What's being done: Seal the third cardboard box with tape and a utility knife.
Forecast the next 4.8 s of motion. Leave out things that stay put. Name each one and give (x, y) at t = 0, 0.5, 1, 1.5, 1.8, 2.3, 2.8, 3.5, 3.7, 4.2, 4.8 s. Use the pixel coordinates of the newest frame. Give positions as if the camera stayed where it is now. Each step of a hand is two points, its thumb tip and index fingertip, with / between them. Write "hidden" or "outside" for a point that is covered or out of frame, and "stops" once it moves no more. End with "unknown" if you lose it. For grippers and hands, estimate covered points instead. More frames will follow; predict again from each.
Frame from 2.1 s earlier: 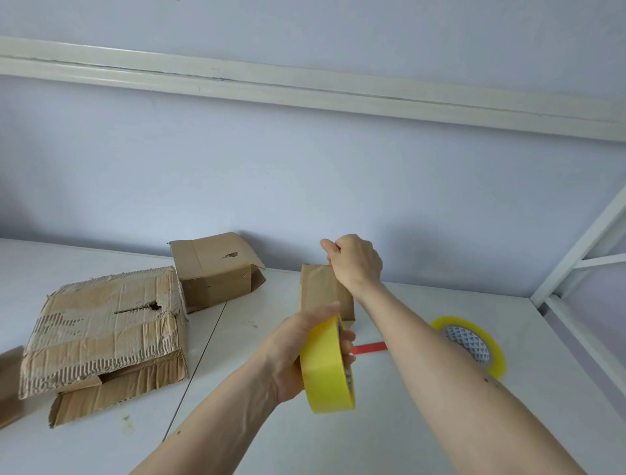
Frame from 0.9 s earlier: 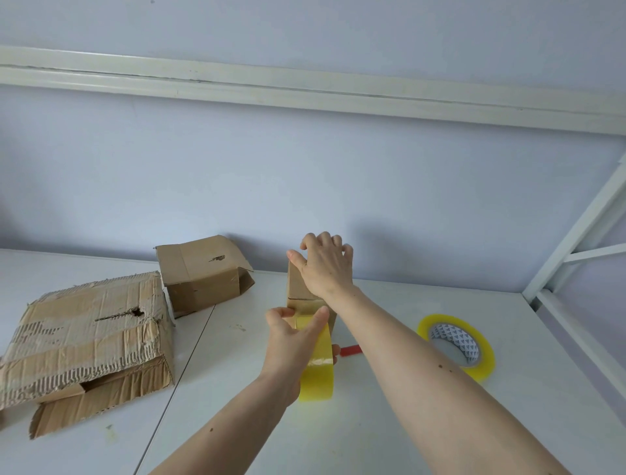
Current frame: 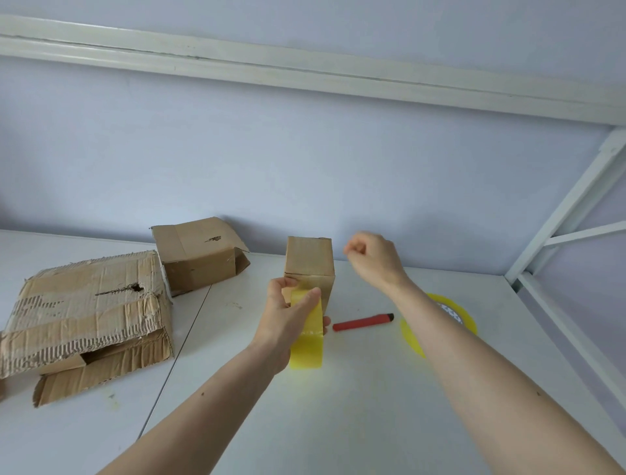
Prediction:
yellow tape roll: (307, 329) (303, 327) (303, 326) (304, 327) (304, 326) (304, 327) (304, 326) (304, 329) (301, 324) (296, 334) (294, 345)
red utility knife: (363, 321) (361, 310) (355, 274) (349, 277) (349, 281) (349, 283) (334, 284) (318, 261) (317, 261) (316, 256) (319, 268)
left hand: (318, 289)/(301, 283) (317, 287)/(301, 281) (321, 293)/(300, 280) (322, 293)/(300, 280) (323, 292)/(301, 279) (323, 294)/(300, 280) (321, 294)/(302, 281) (323, 295)/(306, 285) (319, 291)/(307, 284) (317, 308)/(303, 291) (317, 319)/(299, 300)
right hand: (352, 252)/(345, 254) (365, 317)/(366, 311) (368, 284)/(360, 292) (365, 287)/(356, 279) (366, 293)/(355, 278) (358, 282)/(345, 280) (345, 274)/(335, 277) (306, 269)/(308, 248) (308, 267)/(310, 244) (310, 257)/(310, 243) (338, 260)/(330, 263)

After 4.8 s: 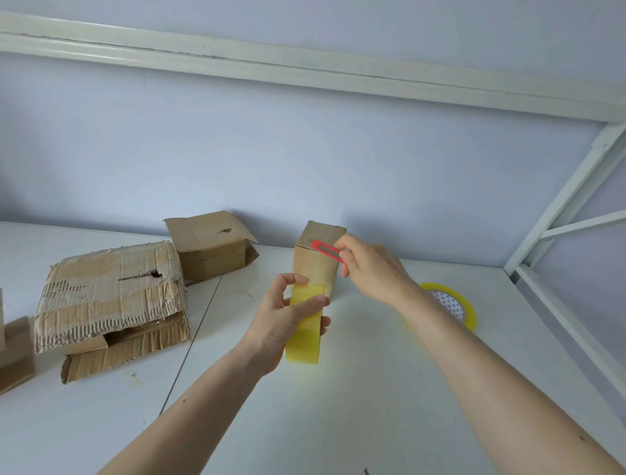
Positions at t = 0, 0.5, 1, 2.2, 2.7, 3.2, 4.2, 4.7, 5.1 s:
yellow tape roll: (306, 324) (309, 334) (307, 331) (313, 318) (318, 334) (316, 357) stops
red utility knife: (331, 252) (335, 289) (319, 294) (354, 316) (373, 304) (322, 381) stops
left hand: (327, 301)/(309, 285) (334, 309)/(315, 292) (331, 321)/(295, 284) (302, 291)/(321, 307) (261, 273)/(271, 286) (309, 238)/(294, 227) (307, 231)/(321, 231) (304, 231)/(311, 228) (299, 213)/(317, 222)
right hand: (345, 248)/(338, 252) (318, 278)/(340, 296) (313, 284)/(341, 304) (308, 299)/(323, 290) (298, 335)/(311, 295) (309, 265)/(323, 272) (321, 222)/(320, 234) (316, 227)/(314, 220) (311, 218)/(322, 238)

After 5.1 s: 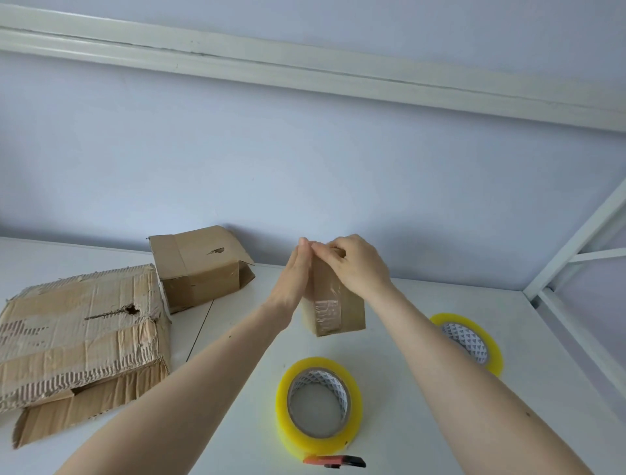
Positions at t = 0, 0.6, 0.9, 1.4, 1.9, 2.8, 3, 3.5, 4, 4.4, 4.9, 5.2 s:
small narrow cardboard box: (333, 296) (316, 309) (313, 309) (308, 300) (328, 295) (314, 303) (313, 300) (319, 297) (305, 307) (305, 308) (304, 299) (303, 300)
left hand: (301, 236)/(321, 244) (292, 259)/(302, 264) (290, 262)/(300, 264) (286, 259)/(298, 264) (286, 240)/(297, 243) (296, 254)/(305, 260) (293, 254)/(302, 260) (287, 231)/(302, 242) (280, 253)/(296, 264) (276, 261)/(286, 271) (275, 254)/(285, 265) (279, 278)/(294, 283)
right hand: (314, 242)/(327, 263) (299, 250)/(310, 262) (304, 259)/(310, 247) (305, 285)/(310, 266) (318, 245)/(342, 271) (309, 246)/(320, 254) (308, 257)/(319, 245) (310, 266)/(318, 253) (294, 249)/(311, 260) (293, 257)/(317, 244) (296, 272)/(322, 272) (303, 270)/(322, 269)

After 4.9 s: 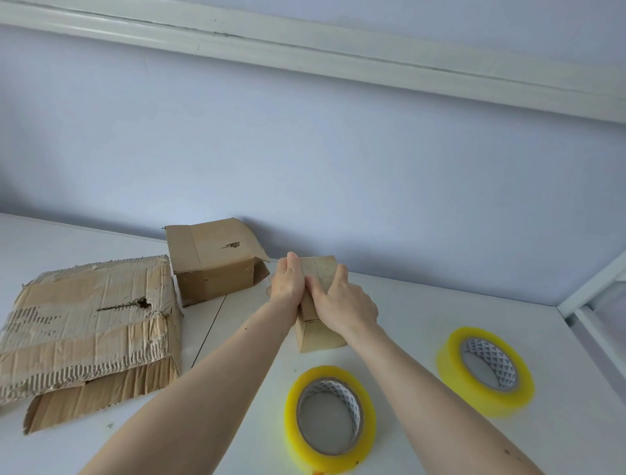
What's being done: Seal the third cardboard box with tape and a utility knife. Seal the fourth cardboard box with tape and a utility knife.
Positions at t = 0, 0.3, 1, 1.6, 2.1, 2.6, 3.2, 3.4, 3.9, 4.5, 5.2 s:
small narrow cardboard box: (319, 302) (318, 302) (132, 275) hidden hidden outside outside outside outside hidden hidden
left hand: (292, 253)/(301, 263) (295, 278)/(310, 284) (73, 251)/(124, 253) unknown
right hand: (313, 274)/(340, 274) (320, 271)/(340, 271) (122, 211)/(169, 207) unknown

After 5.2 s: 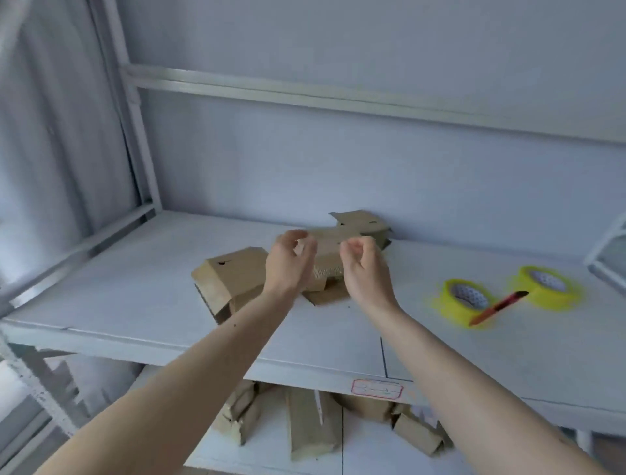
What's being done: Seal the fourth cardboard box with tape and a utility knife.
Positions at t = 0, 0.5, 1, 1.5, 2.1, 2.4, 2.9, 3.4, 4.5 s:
brown cardboard box with small hole: (362, 225) (362, 225) (361, 255) (402, 278) (396, 283) (392, 288) (396, 282) (414, 266) (431, 257)
left hand: (312, 236)/(309, 232) (357, 196)/(347, 195) (362, 204)/(349, 206) (429, 240)/(413, 225) (440, 244)/(415, 232) (436, 238)/(416, 234) (426, 230)/(409, 229) (438, 220)/(416, 212) (454, 221)/(429, 221)
right hand: (345, 242)/(346, 245) (394, 220)/(394, 228) (394, 214)/(398, 222) (447, 232)/(447, 246) (452, 244)/(454, 249) (444, 243)/(441, 251) (435, 235)/(437, 242) (446, 218)/(443, 213) (458, 218)/(453, 214)

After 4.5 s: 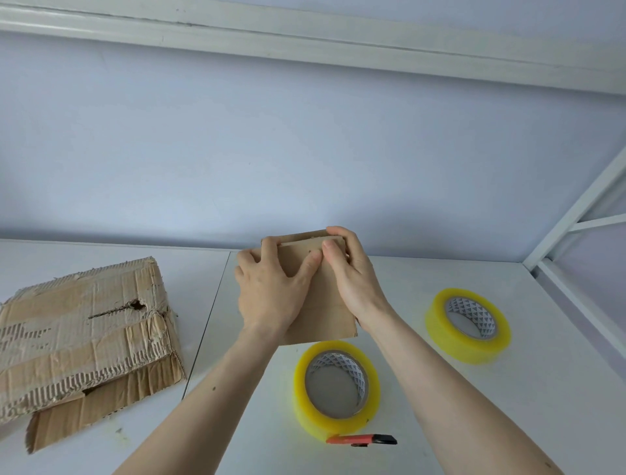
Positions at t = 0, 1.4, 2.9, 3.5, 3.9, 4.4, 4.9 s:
yellow tape roll: (336, 390) (336, 390) (343, 346) (296, 282) (292, 277) (290, 282) (289, 321)
red utility knife: (362, 440) (362, 440) (421, 390) (349, 265) (357, 285) (324, 236) (316, 234)
brown cardboard box with small hole: (310, 288) (303, 293) (268, 352) stops
left hand: (315, 248)/(284, 244) (292, 247)/(282, 241) (266, 239)/(283, 274) (275, 246)/(298, 254) (297, 227)/(300, 251) (314, 252)/(272, 227) (307, 281)/(295, 258)
right hand: (326, 241)/(323, 229) (304, 260)/(324, 235) (351, 314)/(342, 298) (350, 256)/(339, 269) (316, 262)/(330, 258) (307, 222)/(320, 225) (309, 218)/(320, 229)

